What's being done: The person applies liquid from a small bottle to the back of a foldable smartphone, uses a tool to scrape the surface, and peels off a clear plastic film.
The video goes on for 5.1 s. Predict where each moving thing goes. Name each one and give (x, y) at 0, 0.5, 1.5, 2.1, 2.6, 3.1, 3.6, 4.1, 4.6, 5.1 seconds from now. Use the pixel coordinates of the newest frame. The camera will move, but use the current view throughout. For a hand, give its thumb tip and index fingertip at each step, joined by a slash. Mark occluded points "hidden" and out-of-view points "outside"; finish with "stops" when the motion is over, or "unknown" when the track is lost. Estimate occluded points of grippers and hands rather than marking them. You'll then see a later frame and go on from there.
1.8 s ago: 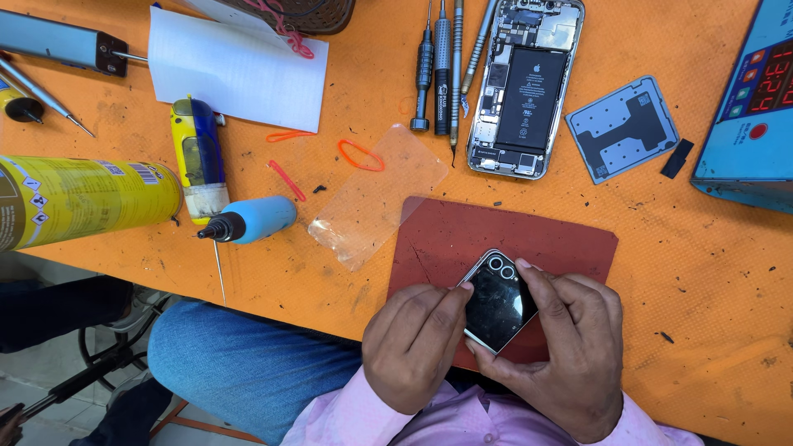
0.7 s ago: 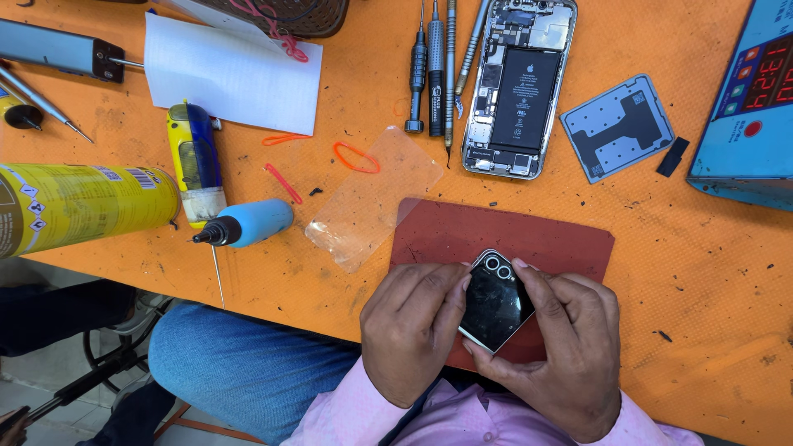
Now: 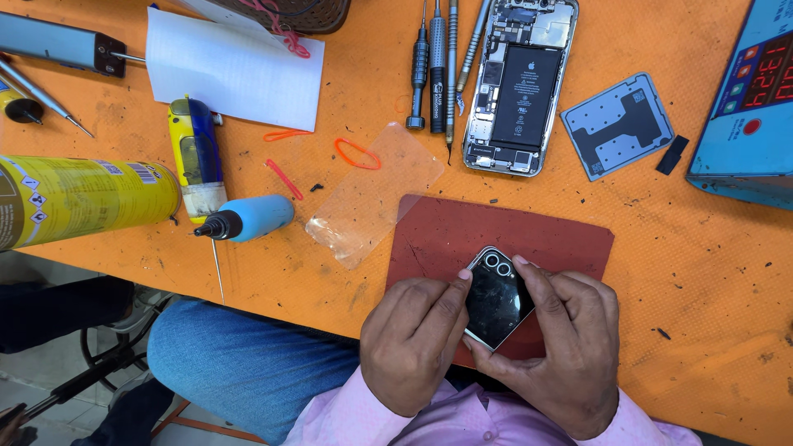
black foldable smartphone: (494, 299) (494, 300) (488, 300) (484, 302) (482, 302) (484, 311) stops
small blue bottle with black nozzle: (252, 218) (252, 218) (252, 218) (252, 218) (245, 213) (366, 309) (372, 298) stops
left hand: (461, 304)/(465, 274) (452, 314)/(449, 289) (439, 296)/(437, 280) (318, 287)/(197, 294) (270, 224)/(206, 201) (357, 325)/(355, 301) (371, 327)/(380, 294) (367, 324)/(383, 294) (375, 324)/(387, 297) (378, 328)/(389, 301)
right hand: (477, 335)/(520, 264) (479, 333)/(519, 265) (473, 337)/(520, 266) (466, 355)/(524, 255) (500, 341)/(489, 230) (478, 348)/(502, 266) stops

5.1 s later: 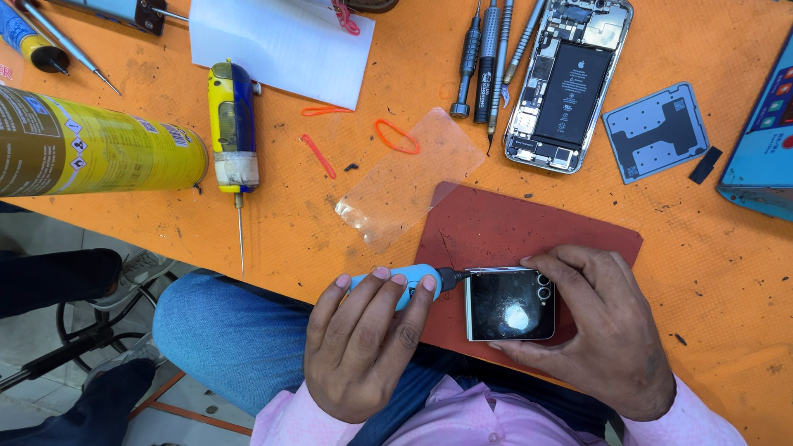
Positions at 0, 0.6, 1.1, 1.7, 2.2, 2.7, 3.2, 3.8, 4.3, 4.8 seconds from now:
small blue bottle with black nozzle: (406, 284) (405, 285) (309, 232) (306, 243) stops
left hand: (412, 311)/(427, 284) (402, 313)/(419, 282) (330, 250)/(281, 222) (376, 318)/(336, 303) (483, 306)/(507, 270) (475, 304)/(497, 272) (481, 273)/(485, 261) (481, 271)/(483, 258) (480, 269)/(484, 256) (492, 295)/(494, 273)

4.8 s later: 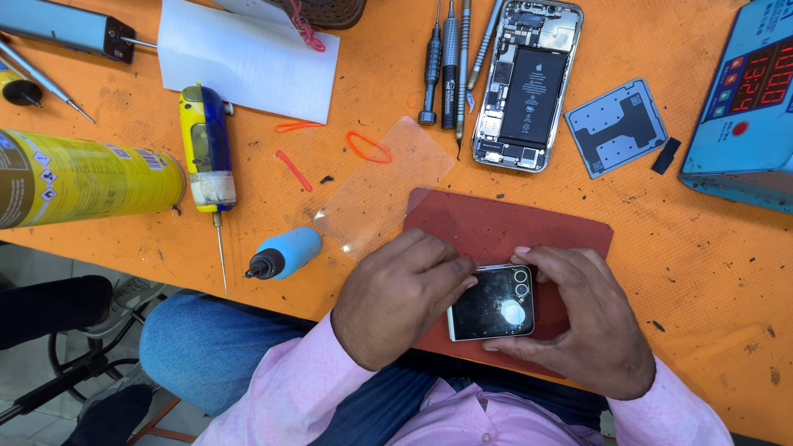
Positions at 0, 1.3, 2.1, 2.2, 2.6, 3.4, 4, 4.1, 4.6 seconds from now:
left hand: (471, 292)/(472, 269) (461, 295)/(477, 265) (472, 283)/(484, 262) (472, 282)/(482, 261) (472, 287)/(486, 261) (500, 278)/(502, 259) (496, 271)/(500, 256) (495, 272)/(499, 257) (486, 295)/(505, 262)
right hand: (491, 348)/(524, 250) (498, 345)/(514, 264) (504, 344)/(537, 247) (504, 343)/(538, 248) (505, 343)/(540, 245) (503, 344)/(543, 245) (503, 344)/(542, 247) (503, 344)/(542, 247) (507, 344)/(534, 249)

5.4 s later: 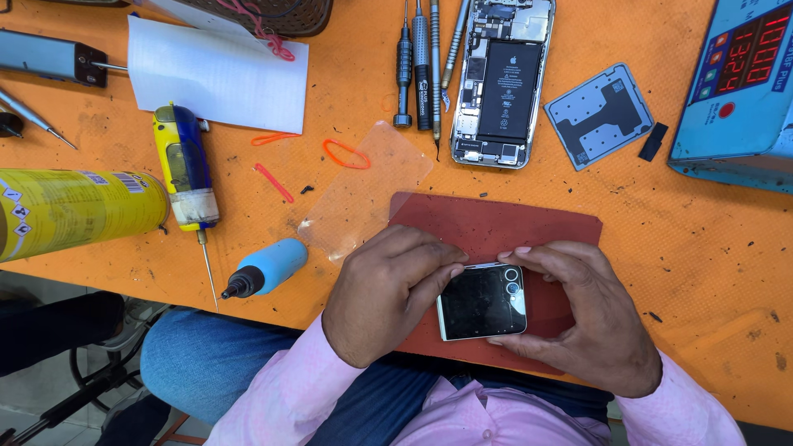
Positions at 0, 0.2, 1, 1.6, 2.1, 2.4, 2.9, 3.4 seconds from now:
left hand: (455, 271)/(457, 256) (453, 267)/(455, 252) (462, 295)/(472, 260) (420, 293)/(414, 281) (430, 325)/(421, 312) (434, 328)/(425, 309) (444, 308)/(440, 288) (445, 295)/(441, 278)
right hand: (500, 341)/(522, 250) (499, 340)/(522, 251) (482, 343)/(497, 258) (463, 335)/(502, 271) (461, 345)/(499, 272) stops

